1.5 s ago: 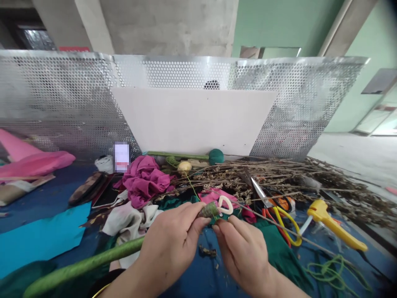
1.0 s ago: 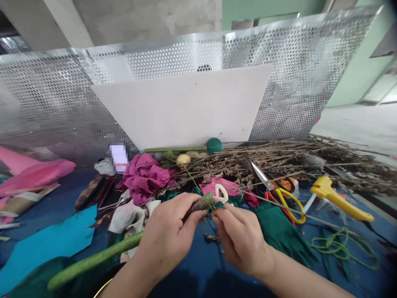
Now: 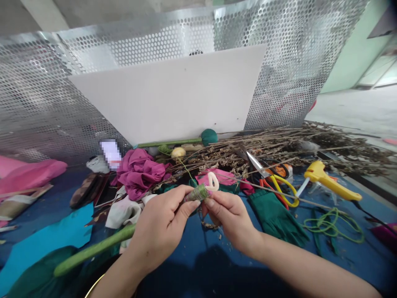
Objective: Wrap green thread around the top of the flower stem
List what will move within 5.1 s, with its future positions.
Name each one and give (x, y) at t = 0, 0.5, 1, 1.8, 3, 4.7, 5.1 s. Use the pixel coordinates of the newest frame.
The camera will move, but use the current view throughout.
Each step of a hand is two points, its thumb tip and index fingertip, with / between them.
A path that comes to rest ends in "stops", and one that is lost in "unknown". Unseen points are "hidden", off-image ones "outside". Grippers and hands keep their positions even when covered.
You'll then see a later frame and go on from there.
green-wrapped flower stem with white loop: (130, 232) (128, 232) (128, 236) (140, 252) (126, 251) (106, 251) (135, 241)
green thread: (205, 196) (204, 197) (199, 190) (210, 173) (205, 200) (191, 191) (206, 196)
left hand: (196, 200)/(198, 204) (195, 201)/(199, 207) (196, 200)/(193, 219) (212, 214)/(228, 208) (197, 200)/(199, 181) (191, 195)/(193, 192) (204, 202)/(204, 197)
right hand: (205, 200)/(206, 220) (205, 201)/(205, 218) (204, 199)/(207, 213) (215, 196)/(221, 204) (235, 200)/(240, 232) (223, 236)/(229, 209) (207, 198)/(203, 192)

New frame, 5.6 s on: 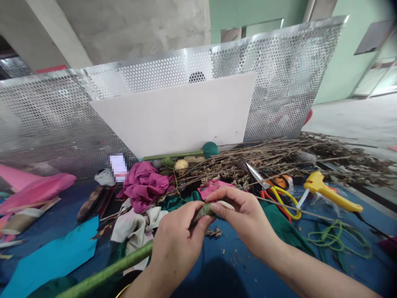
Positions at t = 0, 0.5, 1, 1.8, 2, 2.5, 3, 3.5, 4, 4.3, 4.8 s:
green-wrapped flower stem with white loop: (145, 251) (138, 252) (158, 221) (161, 212) (159, 208) (139, 233) (139, 237) (128, 242) (140, 237) (138, 240) (142, 237)
green thread: (208, 209) (203, 207) (201, 209) (195, 203) (193, 197) (204, 211) (211, 200) (212, 212) (217, 209) (218, 214) (221, 207)
left hand: (208, 213)/(207, 209) (202, 213)/(201, 211) (206, 195)/(202, 216) (203, 187)/(196, 208) (197, 182)/(193, 199) (202, 192)/(194, 214) (210, 194)/(200, 215) (206, 191)/(194, 213) (216, 213)/(213, 202) (214, 212)/(213, 210) (215, 207)/(210, 203)
right hand: (209, 204)/(207, 203) (206, 210)/(206, 200) (208, 210)/(207, 195) (220, 186)/(217, 188) (214, 188)/(221, 199) (194, 225)/(197, 233) (209, 203)/(210, 196) (220, 224)/(220, 242) (240, 209)/(251, 241) (241, 231)/(251, 262) (243, 222)/(252, 253)

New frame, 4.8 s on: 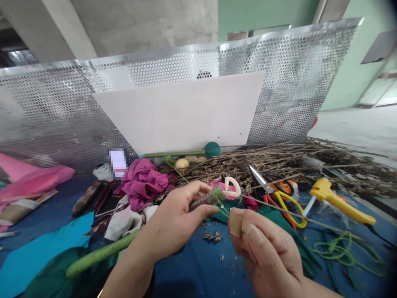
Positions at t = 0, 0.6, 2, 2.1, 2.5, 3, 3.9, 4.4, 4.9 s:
green-wrapped flower stem with white loop: (136, 237) (148, 225) (164, 228) (163, 230) (170, 232) (151, 233) (150, 238) (150, 238) (128, 237)
green thread: (225, 209) (225, 207) (226, 197) (225, 193) (226, 188) (239, 193) (234, 206) (230, 203) (224, 201)
left hand: (218, 208)/(212, 204) (216, 199)/(216, 206) (233, 212)/(232, 228) (234, 214)/(235, 233) (239, 221)/(240, 240) (219, 197)/(221, 180) (223, 199)/(226, 177) (218, 198)/(224, 182) (203, 192)/(209, 189)
right hand: (251, 228)/(259, 263) (248, 222)/(250, 253) (227, 179)/(233, 196) (226, 181)/(234, 200) (232, 198)/(240, 208) (251, 196)/(254, 204) (252, 184)/(245, 197) (240, 213)/(233, 226) (231, 219)/(226, 229)

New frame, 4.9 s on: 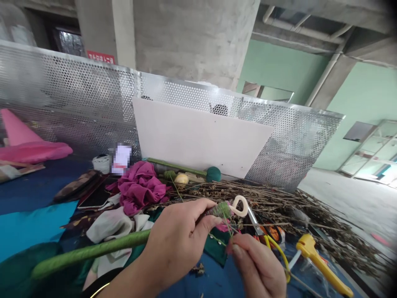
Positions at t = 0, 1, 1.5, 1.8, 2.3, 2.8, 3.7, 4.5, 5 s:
green-wrapped flower stem with white loop: (138, 238) (146, 234) (155, 238) (155, 244) (160, 247) (165, 242) (149, 244) (157, 245) (154, 243)
green thread: (230, 228) (228, 242) (220, 246) (225, 236) (234, 226) (245, 224) (234, 227) (250, 234) (239, 233)
left hand: (215, 215)/(218, 213) (223, 220)/(211, 227) (225, 227)/(214, 244) (230, 240)/(225, 254) (235, 261)/(240, 257) (231, 245)/(238, 256) (222, 223)/(226, 216) (227, 228)/(230, 221) (225, 224)/(225, 210)
right hand: (234, 249)/(227, 258) (272, 257)/(269, 295) (244, 218)/(249, 242) (239, 212)/(243, 231) (241, 215)/(244, 235) (248, 217)/(248, 236) (265, 245)/(262, 278) (292, 243)/(288, 283) (260, 257)/(250, 280)

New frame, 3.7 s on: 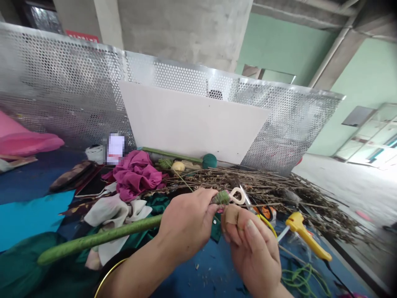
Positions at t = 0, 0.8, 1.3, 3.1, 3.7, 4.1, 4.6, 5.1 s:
green-wrapped flower stem with white loop: (141, 225) (150, 226) (146, 224) (142, 239) (155, 237) (151, 237) (122, 235) (128, 241)
green thread: (223, 206) (237, 212) (228, 212) (193, 209) (222, 211) (220, 209) (221, 214) (215, 213)
left hand: (213, 204)/(218, 198) (218, 208)/(221, 202) (215, 205)/(216, 192) (226, 241)/(221, 226) (220, 237)/(218, 234) (217, 234)/(225, 228) (200, 204)/(204, 189) (205, 212)/(209, 198)
right hand: (251, 220)/(246, 248) (276, 217)/(269, 252) (247, 231)/(237, 251) (218, 201)/(222, 215) (227, 199)/(234, 218) (229, 210)/(231, 226) (230, 230)/(230, 239) (242, 233)/(236, 258)

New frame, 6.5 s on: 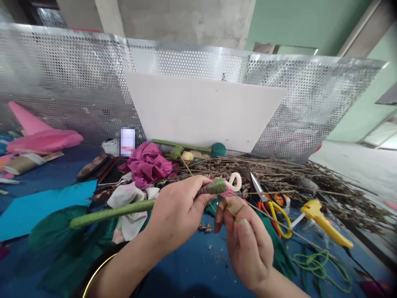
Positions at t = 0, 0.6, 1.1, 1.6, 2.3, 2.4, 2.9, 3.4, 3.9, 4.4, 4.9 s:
green-wrapped flower stem with white loop: (148, 205) (148, 205) (147, 206) (143, 207) (160, 214) (163, 215) (163, 215) (156, 215) (144, 214) (145, 218) (148, 213)
green thread: (223, 198) (224, 199) (225, 201) (220, 198) (204, 190) (208, 192) (211, 191) (230, 186) (229, 203) (228, 202) (223, 202)
left hand: (207, 194)/(212, 189) (212, 191)/(215, 190) (213, 192)/(215, 191) (212, 193)/(210, 193) (228, 217)/(220, 224) (227, 220)/(223, 225) (222, 221)/(227, 222) (220, 211)/(224, 211) (211, 196)/(218, 191) (217, 200)/(221, 190) (217, 198)/(219, 189)
right hand: (242, 220)/(233, 238) (259, 205)/(257, 234) (262, 215)/(260, 247) (246, 209)/(242, 232) (213, 197)/(223, 206) (216, 194)/(228, 205) (224, 185)/(236, 204) (237, 203)/(244, 212) (236, 219)/(242, 234) (250, 222)/(245, 247) (242, 234)/(235, 250)

